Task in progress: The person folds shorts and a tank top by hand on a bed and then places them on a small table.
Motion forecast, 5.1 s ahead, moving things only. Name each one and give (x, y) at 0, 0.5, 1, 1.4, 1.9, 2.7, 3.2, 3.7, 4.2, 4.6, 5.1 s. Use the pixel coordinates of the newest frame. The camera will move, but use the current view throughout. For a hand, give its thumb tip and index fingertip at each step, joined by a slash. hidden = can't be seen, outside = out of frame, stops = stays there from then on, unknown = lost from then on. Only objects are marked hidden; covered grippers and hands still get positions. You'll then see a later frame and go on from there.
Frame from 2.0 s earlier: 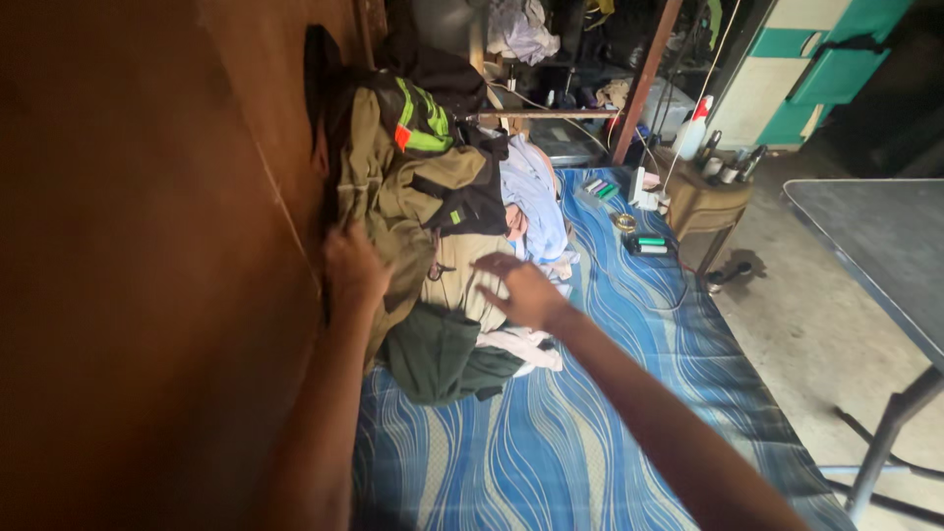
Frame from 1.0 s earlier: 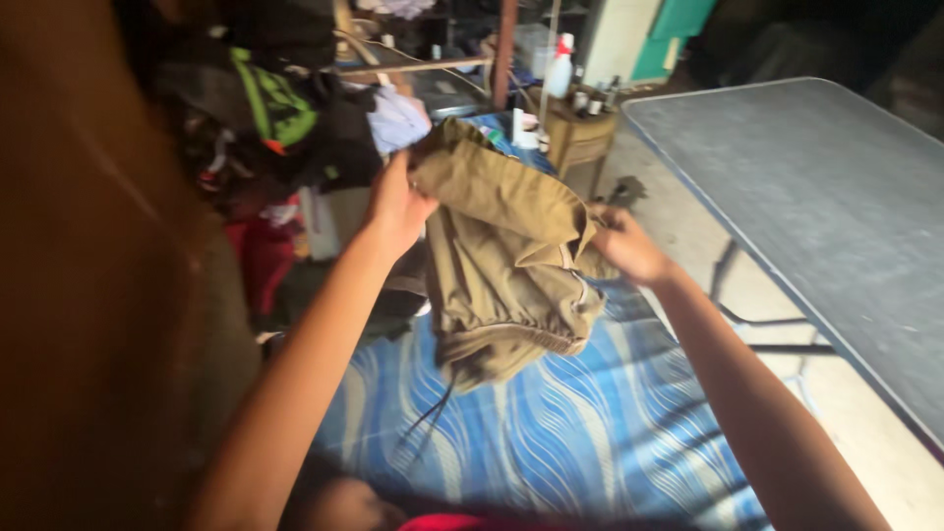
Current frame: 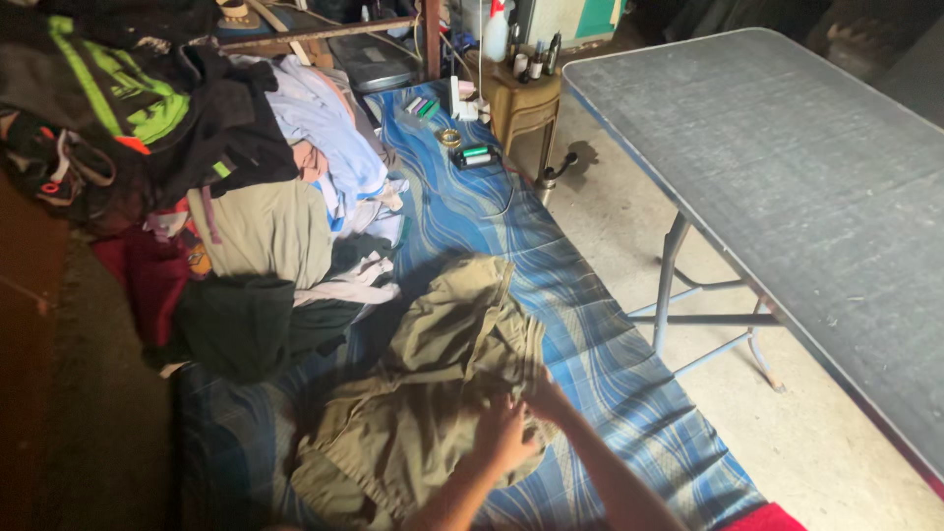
olive khaki shorts: (428, 395) (463, 378) (498, 381) (522, 399) (538, 394) (538, 390) (571, 379) (550, 312) (578, 297) (581, 349) (608, 304)
left hand: (533, 440)/(520, 397) (515, 403)/(519, 377) (476, 324)/(532, 312) (465, 325)/(518, 341) (470, 310)/(471, 306) (427, 256)/(437, 252) (463, 225)/(446, 162) (462, 191)/(446, 187) (629, 199)/(601, 158) (615, 225)/(607, 167) (473, 350)/(466, 349)
right hand: (519, 399)/(519, 377) (561, 382)/(564, 331) (631, 333)/(622, 310) (673, 371)/(645, 327) (699, 341)/(662, 340) (777, 306)/(755, 299) (765, 259)/(768, 218) (716, 224)/(716, 198) (632, 194)/(609, 167) (595, 269)/(630, 198) (654, 198)/(707, 126)

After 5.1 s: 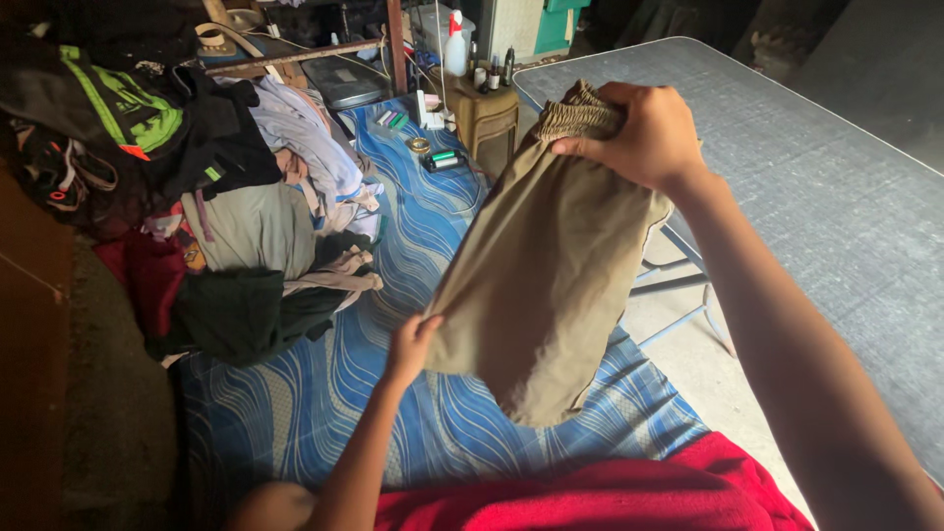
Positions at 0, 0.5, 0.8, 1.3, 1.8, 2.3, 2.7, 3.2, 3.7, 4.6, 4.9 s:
olive khaki shorts: (546, 258) (488, 316) (490, 354) (493, 358) (493, 364) (491, 360) (490, 351) (489, 334) (485, 328) (489, 332) (493, 338)
left hand: (440, 318)/(435, 321) (380, 266)/(373, 260) (390, 288)/(381, 282) (424, 378)/(404, 388) (407, 335)/(404, 339) (419, 319)/(417, 306) (411, 310)/(399, 295) (373, 377)/(378, 370) (423, 382)/(423, 377) (410, 381)/(403, 377) (396, 386)/(407, 394)
right hand: (557, 153)/(593, 100) (601, 196)/(619, 201) (593, 294)/(632, 269) (467, 422)/(462, 368) (456, 339)/(454, 324) (443, 299)/(447, 293) (446, 293)/(445, 274) (457, 411)/(450, 391) (436, 388)/(440, 357) (454, 422)/(447, 402) (471, 421)/(466, 394)

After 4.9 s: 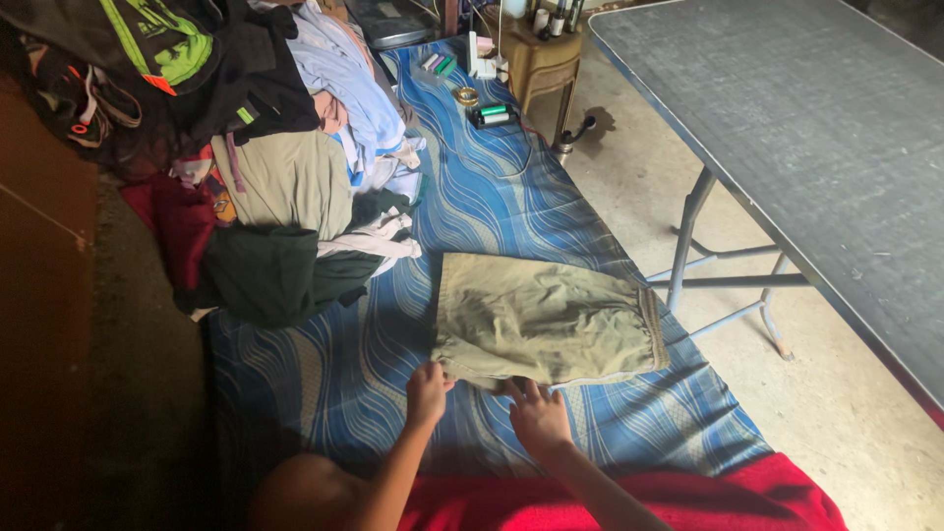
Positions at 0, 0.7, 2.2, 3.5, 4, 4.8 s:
olive khaki shorts: (543, 322) (548, 328) (532, 341) (534, 335) (532, 338) (516, 344)
left hand: (436, 361)/(445, 369) (474, 385)/(471, 373) (449, 422)/(435, 427) (453, 409)/(440, 407) (444, 419)/(426, 416) (418, 404)/(398, 401)
right hand: (514, 408)/(511, 379) (526, 381)/(539, 369) (477, 437)/(482, 430) (468, 428)/(476, 423) (467, 455)/(456, 431) (502, 432)/(479, 401)

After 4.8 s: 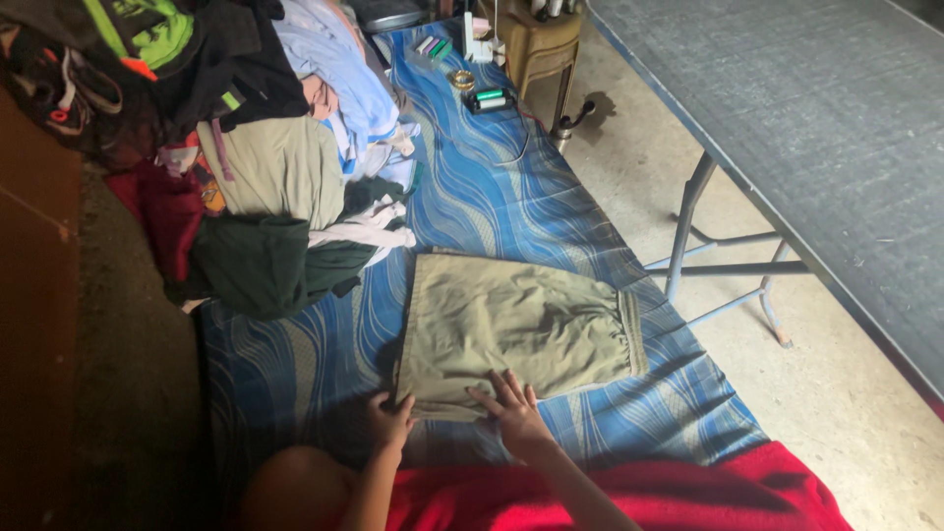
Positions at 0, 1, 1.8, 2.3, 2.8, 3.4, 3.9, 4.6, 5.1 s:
olive khaki shorts: (513, 332) (519, 326) (510, 344) (511, 344) (533, 350) (508, 348) (515, 342) (518, 336) (514, 346)
left hand: (414, 392)/(395, 389) (471, 241)/(469, 238) (479, 262)/(472, 259) (564, 327)/(560, 295) (600, 357)/(602, 333) (473, 334)/(471, 326) (488, 329)/(457, 291) (512, 406)/(513, 342) (493, 347)/(512, 326)
right hand: (499, 420)/(475, 389) (608, 288)/(611, 280) (616, 306)/(624, 310) (619, 307)/(628, 308) (597, 282)/(614, 278) (504, 338)/(501, 312) (494, 389)/(506, 338) (517, 416)/(523, 352) (507, 375)/(532, 334)

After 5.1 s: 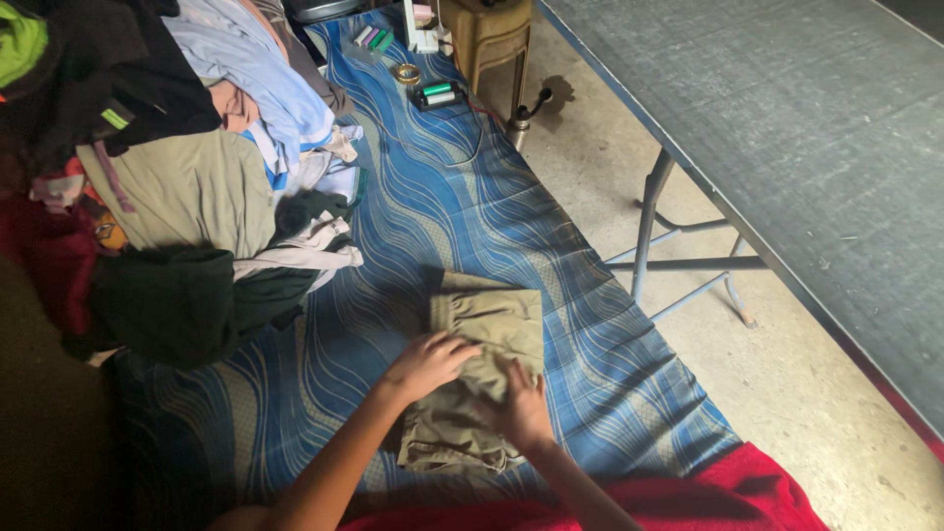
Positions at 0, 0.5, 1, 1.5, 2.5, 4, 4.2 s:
olive khaki shorts: (479, 369) (533, 304) (521, 318) (529, 325) (505, 360) (506, 348) (509, 334)
left hand: (458, 371)/(476, 348) (502, 271)/(456, 183) (532, 191)/(523, 175) (497, 176)/(487, 164) (424, 424)/(396, 401) (423, 338)/(425, 337) (439, 295)/(442, 300)
right hand: (474, 402)/(498, 355) (584, 280)/(573, 265) (596, 251)/(658, 174) (582, 213)/(602, 164) (610, 408)/(624, 393) (587, 321)/(585, 295) (579, 282)/(572, 288)

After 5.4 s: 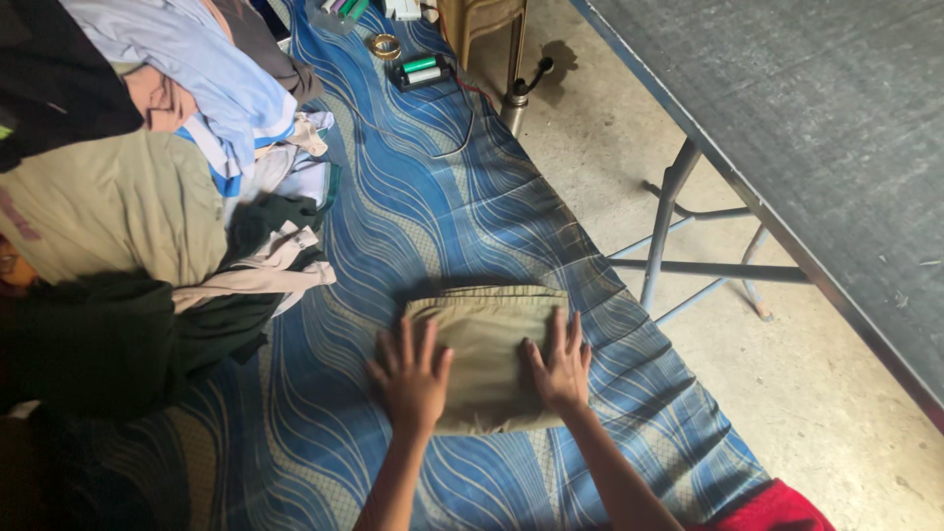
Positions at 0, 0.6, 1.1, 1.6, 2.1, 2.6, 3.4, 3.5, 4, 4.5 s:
olive khaki shorts: (487, 358) (592, 343) (541, 467) (576, 394) (589, 376) (537, 375) (544, 420) (544, 424) (541, 435) (547, 392)
left hand: (453, 355)/(435, 325) (493, 400)/(426, 321) (486, 524)/(502, 487) (528, 389)/(498, 352) (512, 413)/(493, 388) (452, 374)/(467, 371) (478, 459)/(507, 393) (493, 450)/(519, 411) (517, 520)/(531, 499) (494, 361)/(491, 361)
right hand: (530, 346)/(563, 311) (585, 389)/(594, 350) outside/(602, 522) (634, 398)/(617, 402) (666, 391)/(650, 381) (615, 418)/(609, 399) (588, 452)/(589, 420) (592, 446)/(595, 419) (596, 432)/(599, 414) (608, 398)/(606, 382)

